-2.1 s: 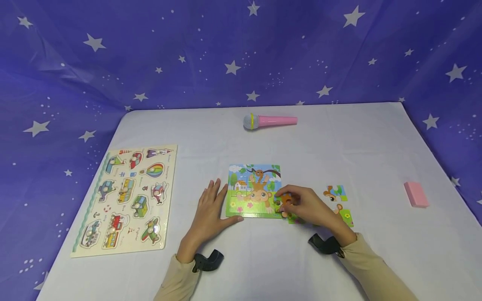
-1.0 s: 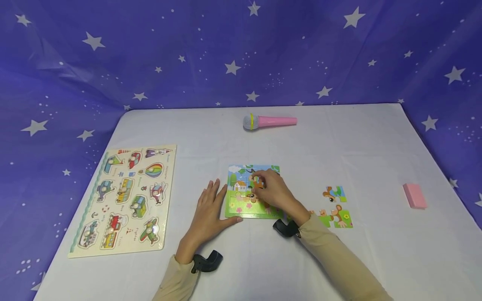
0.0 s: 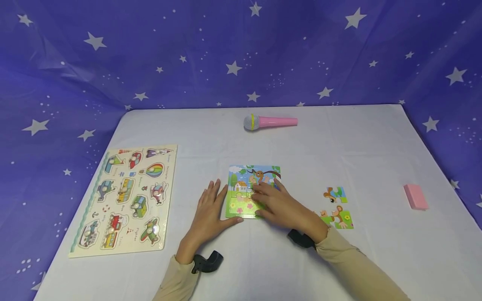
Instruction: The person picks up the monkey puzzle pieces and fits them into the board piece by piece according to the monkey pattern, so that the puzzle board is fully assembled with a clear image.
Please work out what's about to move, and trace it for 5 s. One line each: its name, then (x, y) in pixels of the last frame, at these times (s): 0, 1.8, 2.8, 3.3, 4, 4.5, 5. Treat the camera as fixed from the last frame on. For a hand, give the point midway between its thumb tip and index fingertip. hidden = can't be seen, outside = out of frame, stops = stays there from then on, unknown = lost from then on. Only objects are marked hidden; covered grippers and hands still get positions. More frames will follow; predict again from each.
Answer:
right hand: (253, 205) (305, 185) (338, 194) (338, 194) (328, 192) (326, 197) (326, 199)

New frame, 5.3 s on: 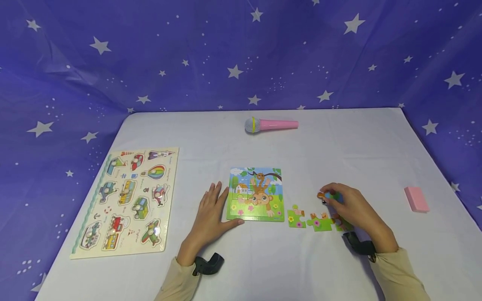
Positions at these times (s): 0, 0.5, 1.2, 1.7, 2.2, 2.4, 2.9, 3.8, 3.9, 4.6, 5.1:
puzzle piece with monkey ear and blue sky: (329, 196) (296, 192) (273, 188) (270, 192) stops
right hand: (322, 198) (289, 193) (264, 186) (262, 190) (267, 188) (269, 197) (264, 212) (265, 211) (269, 212) (294, 212) (295, 218)

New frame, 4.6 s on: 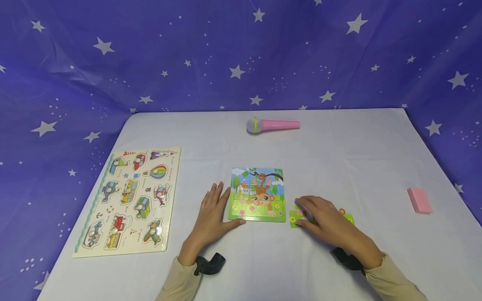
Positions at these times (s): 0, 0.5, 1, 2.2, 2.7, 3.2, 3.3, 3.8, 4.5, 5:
green corner puzzle piece with yellow and pink flowers: (297, 218) (298, 219) (297, 219) (297, 220) (296, 220) (294, 216) (288, 212) (249, 196) (240, 206) (241, 207)
right hand: (296, 213) (297, 218) (297, 219) (294, 219) (291, 220) (290, 213) (285, 207) (249, 192) (238, 198) (239, 199)

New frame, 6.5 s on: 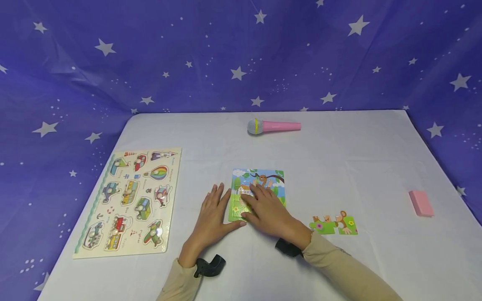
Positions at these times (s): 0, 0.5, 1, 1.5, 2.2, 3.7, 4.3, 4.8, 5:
green edge puzzle piece with pink flower: (323, 227) (323, 227) (323, 227) (323, 226) (323, 227) (309, 224) (271, 206) (258, 205) (257, 207)
right hand: (241, 206) (277, 209) (317, 209) (319, 223) (318, 230) (304, 225) (268, 206) (254, 203) (254, 205)

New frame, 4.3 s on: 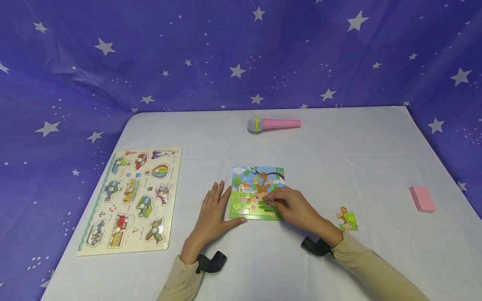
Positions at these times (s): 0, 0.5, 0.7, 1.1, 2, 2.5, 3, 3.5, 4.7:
green edge puzzle piece with pink flower: (270, 203) (258, 202) (257, 204) (257, 207) (256, 207) (256, 207) (256, 207) hidden (257, 208)
right hand: (268, 203) (254, 201) (254, 202) (252, 207) (259, 229) stops

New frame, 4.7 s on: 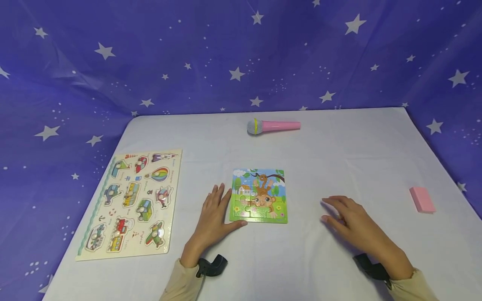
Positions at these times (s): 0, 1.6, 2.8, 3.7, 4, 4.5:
corner puzzle piece with monkey body and yellow flower: hidden (349, 219) (335, 216) (275, 202) (275, 202) (275, 207)
right hand: (323, 211) (347, 222) (326, 222) (273, 203) stops

